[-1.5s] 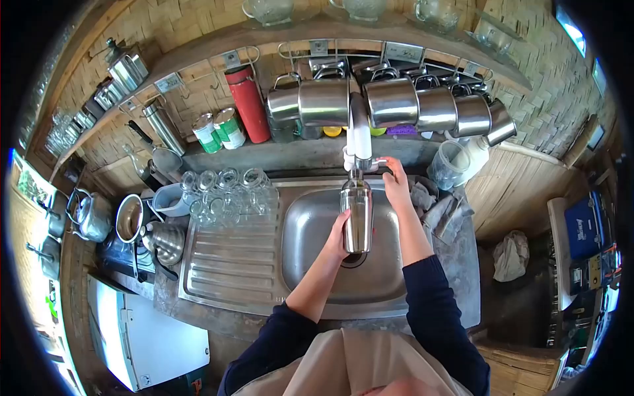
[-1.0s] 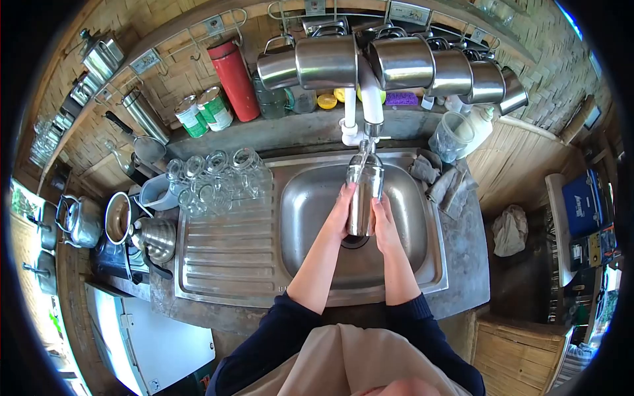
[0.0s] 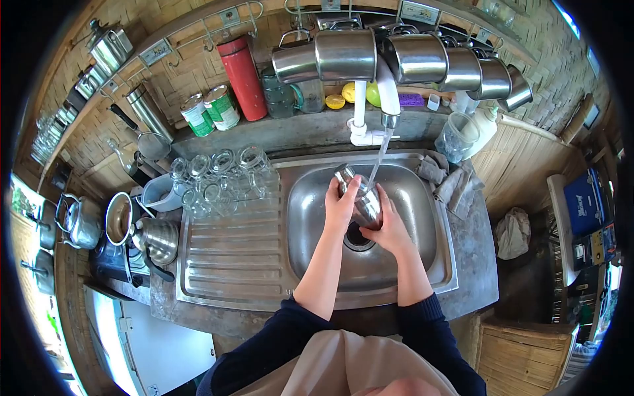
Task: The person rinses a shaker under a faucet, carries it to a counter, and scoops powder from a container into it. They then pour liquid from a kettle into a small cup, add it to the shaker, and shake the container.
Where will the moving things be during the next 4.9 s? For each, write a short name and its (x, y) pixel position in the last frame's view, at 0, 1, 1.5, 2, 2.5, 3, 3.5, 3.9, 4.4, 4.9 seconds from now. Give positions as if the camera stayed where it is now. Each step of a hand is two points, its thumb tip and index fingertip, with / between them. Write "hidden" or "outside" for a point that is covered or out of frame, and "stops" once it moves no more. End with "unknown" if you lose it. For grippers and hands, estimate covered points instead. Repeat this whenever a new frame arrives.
steel cocktail shaker cup: (368, 208) (372, 217) (372, 218) (357, 203) (359, 203) (362, 224) (354, 229) (354, 231) (355, 230) (360, 228)
domed steel shaker lid: (349, 179) (370, 167) (360, 169) (331, 173) (329, 174) (378, 184) (366, 186) (368, 189) (368, 185) (375, 183)
white faucet lever: (392, 138) (392, 138) (392, 138) (392, 138) (392, 138) (392, 138) (384, 139) (387, 126) stops
left hand: (358, 178)/(354, 180) (376, 186)/(365, 180) (365, 182)/(360, 181) (319, 177)/(341, 173) (320, 178)/(340, 172) (383, 217)/(363, 177) (370, 212)/(351, 178) (373, 215)/(353, 184) (373, 212)/(355, 182) (378, 212)/(367, 177)
right hand: (367, 230)/(381, 186) (368, 217)/(384, 185) (387, 199)/(377, 185) (362, 224)/(369, 194) (375, 210)/(375, 192) (384, 185)/(395, 164) (375, 142)/(370, 154) (377, 122)/(381, 135) (376, 131)/(371, 138) (391, 190)/(392, 179)

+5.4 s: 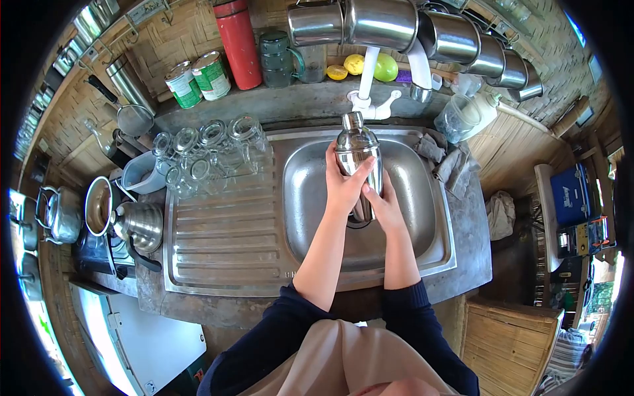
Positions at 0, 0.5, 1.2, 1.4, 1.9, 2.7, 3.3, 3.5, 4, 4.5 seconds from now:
steel cocktail shaker cup: (361, 191) (368, 191) (380, 188) (382, 193) (385, 189) (440, 393) outside outside outside outside
domed steel shaker lid: (356, 138) (360, 136) (378, 144) (386, 149) (380, 142) (475, 380) outside outside outside outside
left hand: (371, 160)/(344, 141) (374, 162)/(349, 143) (392, 181)/(362, 138) (396, 189)/(369, 139) (387, 179)/(365, 142) outside/(486, 372) outside outside outside outside
right hand: (364, 184)/(371, 163) (365, 202)/(374, 164) (368, 213)/(372, 186) (365, 218)/(367, 195) (372, 217)/(384, 191) (414, 394)/(435, 381) outside outside unknown

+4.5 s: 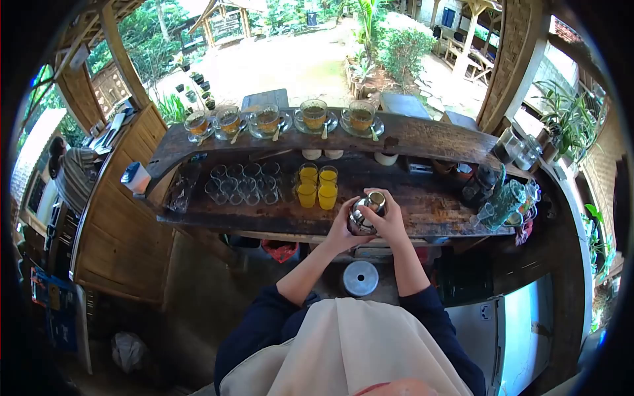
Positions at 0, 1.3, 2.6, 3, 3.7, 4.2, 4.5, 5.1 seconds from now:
steel cocktail shaker cup: (360, 224) (366, 208) (364, 207) (366, 207) (366, 206) (366, 207) (370, 201) (378, 211)
domed steel shaker lid: (369, 207) (376, 183) (374, 180) (375, 181) (375, 181) (376, 181) (396, 167) (408, 202)
left hand: (374, 239)/(359, 198) (379, 221)/(364, 188) (379, 218)/(365, 190) (380, 218)/(365, 189) (380, 219)/(365, 190) (379, 220)/(367, 194) (381, 220)/(367, 192) (380, 228)/(371, 194)
right hand: (362, 207)/(369, 192) (363, 183)/(368, 180) (364, 176)/(367, 175) (366, 176)/(370, 175) (366, 176)/(371, 174) (367, 177)/(372, 174) (389, 158)/(392, 158) (402, 194)/(407, 195)

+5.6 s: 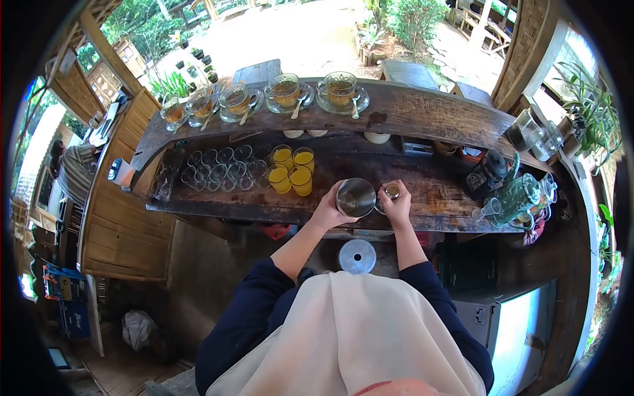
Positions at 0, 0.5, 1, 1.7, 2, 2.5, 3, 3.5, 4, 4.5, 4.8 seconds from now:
steel cocktail shaker cup: (356, 198) (351, 189) (328, 201) (259, 200) (238, 199) (231, 197) (225, 200) (230, 201) (230, 195) (173, 189) (173, 189)
metal spoon: hidden hidden hidden hidden hidden hidden hidden hidden hidden (132, 178) (150, 177)
left hand: (360, 218)/(347, 181) (358, 214)/(343, 178) (336, 225)/(313, 189) (257, 221)/(244, 190) (231, 221)/(227, 191) (231, 218)/(222, 190) (234, 210)/(224, 191) (225, 215)/(220, 185) (175, 211)/(176, 200) (118, 187)/(103, 184) (124, 179)/(107, 175)
right hand: (381, 190)/(386, 187) (379, 189)/(385, 185) (386, 189)/(403, 176) (245, 225)/(258, 194) (224, 224)/(237, 196) (220, 220)/(233, 192) (221, 219)/(230, 191) (221, 218)/(230, 191) (209, 221)/(232, 196) (144, 197)/(146, 194) (157, 191)/(154, 186)

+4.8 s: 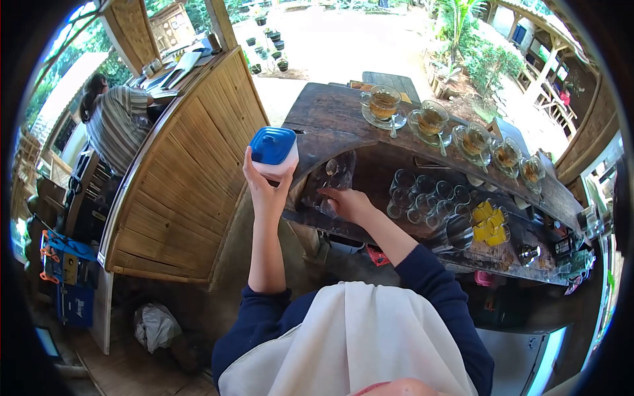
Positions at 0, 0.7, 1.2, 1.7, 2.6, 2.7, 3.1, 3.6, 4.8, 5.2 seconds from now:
plastic container of orange powder: (276, 163) (333, 220) (344, 228) (352, 222) (352, 218) (350, 217) (352, 222) stops
blue plastic lid: (272, 146) (328, 209) (338, 220) (298, 194) (315, 198) (317, 198) (324, 200) (317, 197) (317, 202) (318, 204)
metal spoon: (330, 179) (360, 173) (363, 179) (380, 174) (393, 175) (404, 181) (369, 218) (364, 218) (363, 222) (364, 226)
left hand: (293, 169)/(248, 148) (325, 244)/(309, 196) (342, 254)/(333, 189) (275, 200)/(297, 172) (325, 204)/(361, 201) (324, 204)/(361, 202) (316, 206)/(345, 194) (311, 206)/(336, 190) (313, 211)/(338, 196) (315, 212)/(340, 198)
right hand: (331, 201)/(322, 192) (358, 236)/(361, 192) (349, 252)/(360, 201) (356, 248)/(375, 199) (368, 251)/(388, 201) (384, 241)/(400, 206) (396, 244)/(387, 237) (385, 232)/(378, 228) (381, 234)/(376, 229) (385, 228)/(378, 227)

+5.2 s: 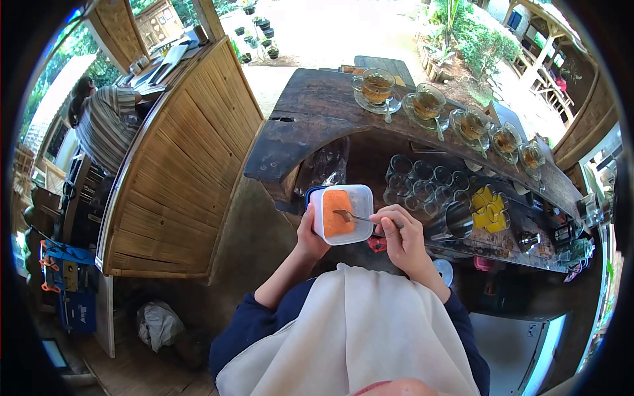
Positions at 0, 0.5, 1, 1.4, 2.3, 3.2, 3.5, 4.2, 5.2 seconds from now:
plastic container of orange powder: (344, 214) (347, 214) (355, 215) (354, 215) (351, 213) (348, 204) (349, 203) (352, 208) (362, 208)
blue plastic lid: (311, 195) (316, 195) (324, 194) (323, 196) (321, 191) (318, 185) (319, 185) (323, 189) (334, 193)
metal spoon: (360, 219) (363, 222) (369, 223) (367, 222) (364, 217) (358, 206) (363, 202) (364, 214) (390, 202)
left hand: (307, 204)/(333, 188) (313, 205)/(339, 193) (322, 205)/(346, 192) (318, 203)/(344, 195) (316, 199)/(342, 189) (316, 192)/(342, 185) (317, 192)/(343, 184) (322, 199)/(341, 189) (330, 198)/(355, 192)
right hand: (382, 219)/(375, 218) (384, 216)/(376, 219) (390, 217)/(382, 219) (385, 217)/(376, 221) (380, 216)/(378, 215) (377, 208)/(372, 208) (381, 207)/(376, 206) (380, 208)/(370, 215) (419, 195)/(406, 199)

